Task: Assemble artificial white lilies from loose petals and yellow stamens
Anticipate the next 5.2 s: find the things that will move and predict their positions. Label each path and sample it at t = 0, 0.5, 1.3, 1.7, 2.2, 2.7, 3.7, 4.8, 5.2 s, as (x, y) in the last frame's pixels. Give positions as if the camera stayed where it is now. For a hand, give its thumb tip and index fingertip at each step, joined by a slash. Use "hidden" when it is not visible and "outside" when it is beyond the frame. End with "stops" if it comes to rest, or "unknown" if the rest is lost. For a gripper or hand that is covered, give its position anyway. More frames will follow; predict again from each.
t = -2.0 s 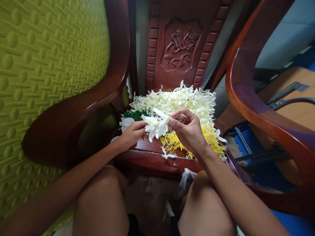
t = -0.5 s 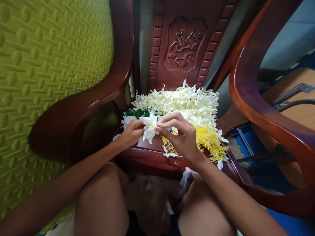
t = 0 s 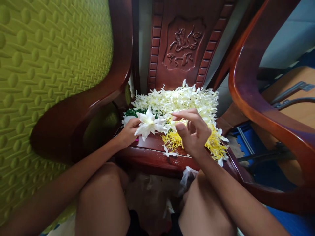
white artificial lily on wire stem: (149, 125) (148, 127) (148, 121) (142, 123) (144, 124) (152, 120) (157, 123) (159, 124) (159, 126)
white fabric petal layer: hidden hidden hidden hidden (185, 94) (183, 109) (188, 122) (178, 115) (168, 120)
left hand: (153, 128)/(149, 131) (156, 131)/(149, 135) (146, 126)/(144, 128) (142, 128)/(139, 132) (141, 129)/(142, 132) (146, 128)/(148, 128) (157, 127)/(152, 129) (156, 129)/(154, 129) (157, 131)/(156, 130)
right hand: (175, 124)/(171, 115) (155, 130)/(154, 128) (165, 109)/(164, 102) (185, 96)/(188, 94) (182, 96)/(181, 95) (184, 103)/(182, 104) (191, 113)/(185, 111) (182, 122)/(185, 120) (176, 125)/(179, 122)

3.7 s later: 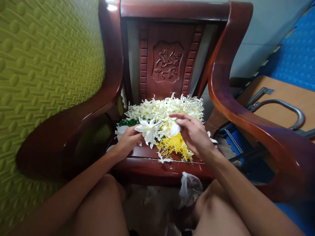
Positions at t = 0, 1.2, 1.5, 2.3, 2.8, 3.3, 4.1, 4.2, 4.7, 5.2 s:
white artificial lily on wire stem: (148, 130) (150, 131) (150, 132) (152, 135) (153, 132) (152, 135) (153, 135) (153, 136) (153, 136) (156, 135)
white fabric petal layer: (174, 127) (165, 121) (157, 126) (157, 132) (172, 126) (157, 132) (157, 134) (157, 134) hidden hidden
left hand: (148, 134)/(144, 136) (147, 136)/(146, 136) (149, 137)/(148, 137) (152, 138)/(151, 141) (150, 137)/(146, 139) (150, 138)/(150, 140) (157, 138)/(151, 142) (158, 139)/(151, 143) (157, 139)/(149, 142) (162, 139)/(153, 143)
right hand: (176, 119)/(171, 117) (169, 127)/(172, 125) (165, 131)/(167, 128) (161, 136)/(160, 129) (174, 130)/(178, 124) (161, 137)/(163, 132) (160, 138)/(160, 136) (160, 139)/(160, 135) (160, 140)/(159, 136) (161, 140)/(163, 135)

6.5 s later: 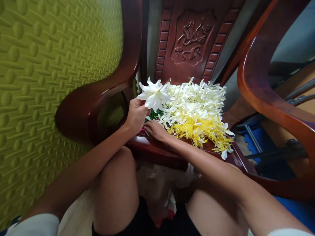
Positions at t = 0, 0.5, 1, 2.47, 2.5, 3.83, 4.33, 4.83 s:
white artificial lily on wire stem: (155, 94) (144, 104) (143, 103) (128, 88) (128, 89) (145, 102) (150, 105) (154, 108)
pink-handled glue applicator: (143, 130) (137, 129) (186, 97) (144, 119) (143, 119) (142, 126) stops
white fabric petal layer: hidden hidden hidden hidden hidden (175, 111) (184, 105) (188, 107)
left hand: (157, 104)/(147, 110) (148, 112)/(141, 114) (146, 113)/(142, 112) (136, 100)/(130, 99) (135, 100)/(130, 99) (143, 112)/(138, 114) (150, 114)/(148, 113) (154, 116)/(149, 117)
right hand: (145, 127)/(144, 128) (138, 129)/(141, 131) (187, 104)/(187, 100) (149, 119)/(149, 121) (147, 120)/(146, 122) (177, 114)/(176, 113) (185, 111)/(193, 101) (190, 110)/(198, 102)

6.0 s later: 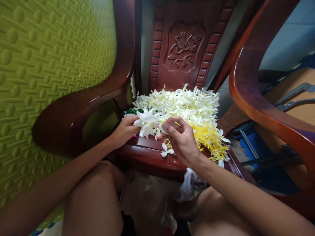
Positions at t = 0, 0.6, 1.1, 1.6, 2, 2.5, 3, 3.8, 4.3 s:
white artificial lily on wire stem: (146, 123) (145, 122) (147, 126) (147, 124) (147, 126) (148, 131) (147, 133) (151, 126) (156, 126)
white fabric petal layer: (160, 121) (151, 121) (150, 124) hidden hidden hidden hidden hidden hidden
right hand: (163, 124)/(168, 124) (154, 126)/(159, 125) (156, 127)/(154, 122) (157, 126)/(158, 118) (159, 127)/(159, 118) (153, 131)/(151, 130) (148, 140)/(150, 129) (162, 130)/(163, 115) (167, 130)/(171, 123)

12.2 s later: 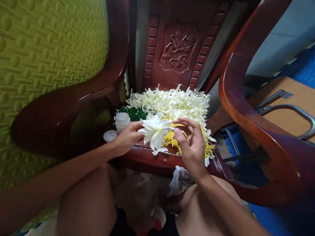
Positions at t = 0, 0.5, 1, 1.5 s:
white artificial lily on wire stem: (155, 130) (156, 134) (158, 138) (158, 138)
left hand: (151, 138)/(150, 136) (156, 138)/(154, 136) (162, 142)/(155, 143) (164, 143)/(155, 142)
right hand: (174, 131)/(177, 122) (172, 136)/(174, 128) (166, 139)/(164, 137) (165, 139)/(163, 137)

